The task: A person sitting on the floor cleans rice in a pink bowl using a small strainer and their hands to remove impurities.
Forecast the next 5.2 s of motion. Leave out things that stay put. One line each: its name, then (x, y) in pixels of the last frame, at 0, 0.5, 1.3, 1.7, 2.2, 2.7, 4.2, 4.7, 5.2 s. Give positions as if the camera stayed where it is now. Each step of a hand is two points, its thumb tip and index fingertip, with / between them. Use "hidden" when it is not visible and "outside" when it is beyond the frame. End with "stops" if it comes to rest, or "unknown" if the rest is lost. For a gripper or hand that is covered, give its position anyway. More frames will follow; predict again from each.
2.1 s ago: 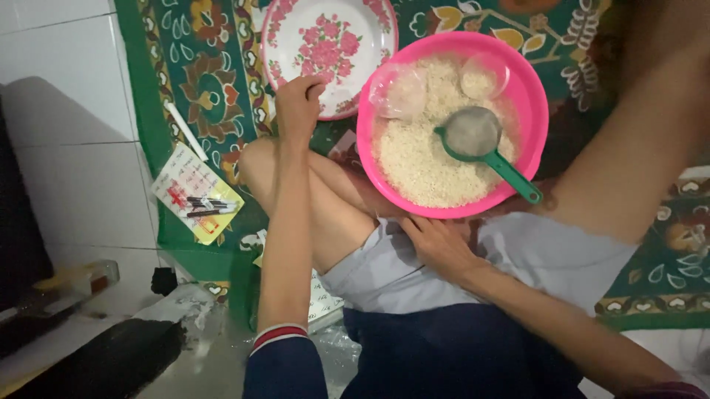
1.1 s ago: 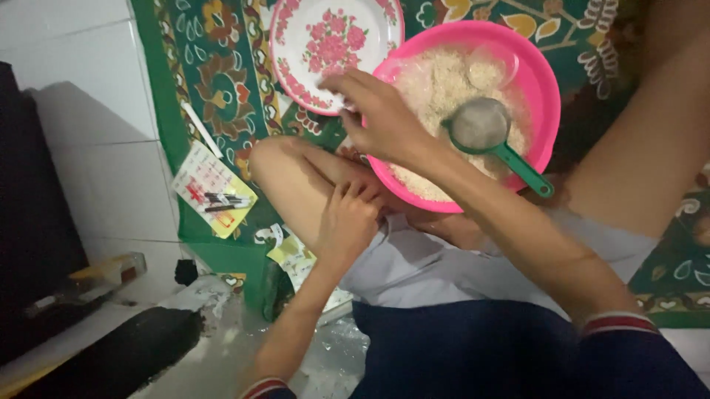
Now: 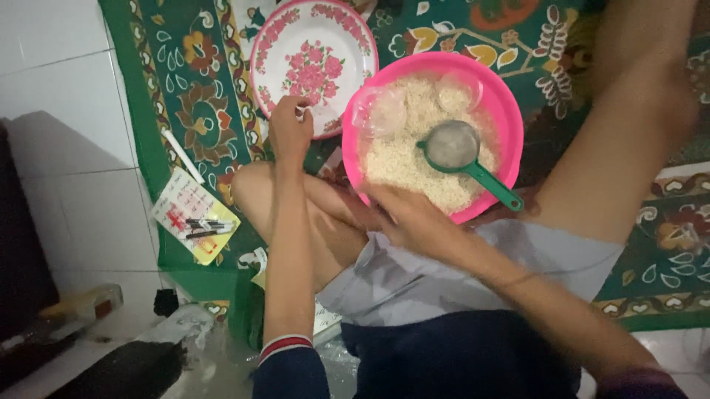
small green strainer: (460, 153) (460, 153) (471, 135) (442, 160) (471, 172) (440, 171) (434, 165) (431, 162) (467, 153)
left hand: (308, 113)/(308, 107) (306, 132)/(311, 127) (333, 145)/(330, 143) (334, 136)/(335, 137) (333, 137)/(333, 135) (336, 138)/(336, 138) (333, 138)/(336, 140) (343, 124)/(345, 122) (388, 158)/(372, 138)
right hand: (374, 211)/(360, 199) (330, 97)/(305, 74) (491, 156)/(485, 128) (463, 183)/(452, 152) (502, 195)/(485, 154) (466, 188)/(443, 161) (458, 182)/(440, 153) (451, 182)/(438, 158) (483, 173)/(488, 135)

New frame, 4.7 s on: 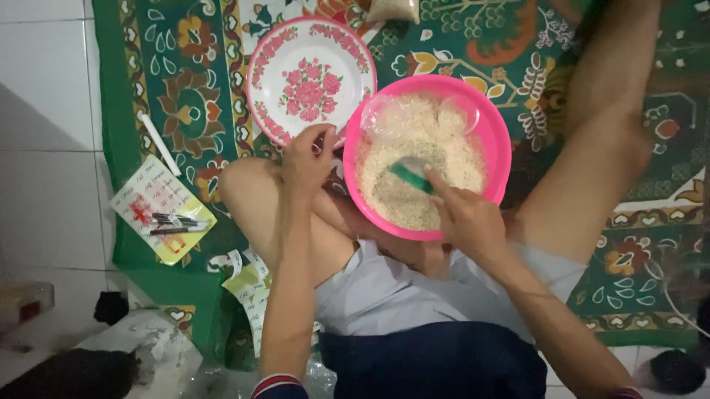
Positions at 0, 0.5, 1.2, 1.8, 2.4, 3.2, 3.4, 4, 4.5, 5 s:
small green strainer: (417, 178) (453, 173) (453, 172) (457, 178) (440, 195) (442, 191) (445, 190) (453, 183) (444, 188) (435, 193)
pink bowl of rice: (427, 157) (427, 161) (432, 170) stops
left hand: (331, 132)/(332, 130) (372, 169)/(356, 148) (376, 162)/(363, 146) (358, 146)/(363, 144) (355, 145)/(359, 139) (357, 145)/(360, 144) stops
right hand: (434, 199)/(425, 175) (466, 193)/(474, 158) (460, 191)/(464, 155) (454, 203)/(475, 158) (441, 223)/(454, 175) (445, 216)/(457, 172) (449, 211)/(462, 167) (453, 206)/(465, 163) (444, 213)/(457, 169) (444, 218)/(450, 173)

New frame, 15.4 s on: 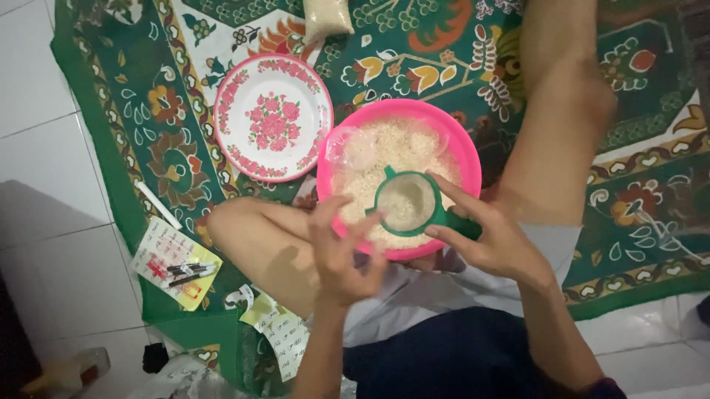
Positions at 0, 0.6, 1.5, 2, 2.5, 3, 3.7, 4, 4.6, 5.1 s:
small green strainer: (416, 207) (418, 216) (408, 232) (406, 232) (407, 235) (423, 220) (436, 195) (471, 151) (441, 144) (442, 141)
left hand: (363, 226)/(354, 203) (425, 239)/(410, 208) (402, 211)/(401, 216) (401, 215)/(397, 213) (387, 217)/(385, 215) (293, 173)/(289, 176) (292, 146)/(285, 152) stops
right hand: (438, 238)/(435, 187) (437, 239)/(428, 186) (428, 251)/(410, 199) (427, 253)/(409, 199) (426, 255)/(409, 204) (442, 245)/(430, 195) (446, 221)/(451, 174) (472, 178)/(494, 127) (457, 172)/(452, 142) (462, 171)/(453, 142)

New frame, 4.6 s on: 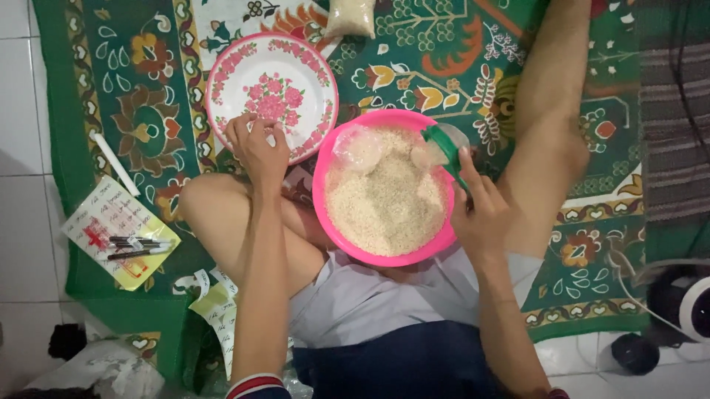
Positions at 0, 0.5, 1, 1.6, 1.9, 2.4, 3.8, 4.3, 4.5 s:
small green strainer: (449, 152) (452, 150) (459, 154) (400, 202) (383, 200) (415, 201) (400, 204) (389, 213) (393, 206)
right hand: (459, 181)/(461, 152) (464, 181)/(463, 152) (472, 195)/(465, 163) (419, 222)/(416, 201) (402, 226)/(391, 204) (424, 223)/(432, 188) (406, 226)/(414, 188) (397, 232)/(401, 195) (402, 228)/(409, 191)

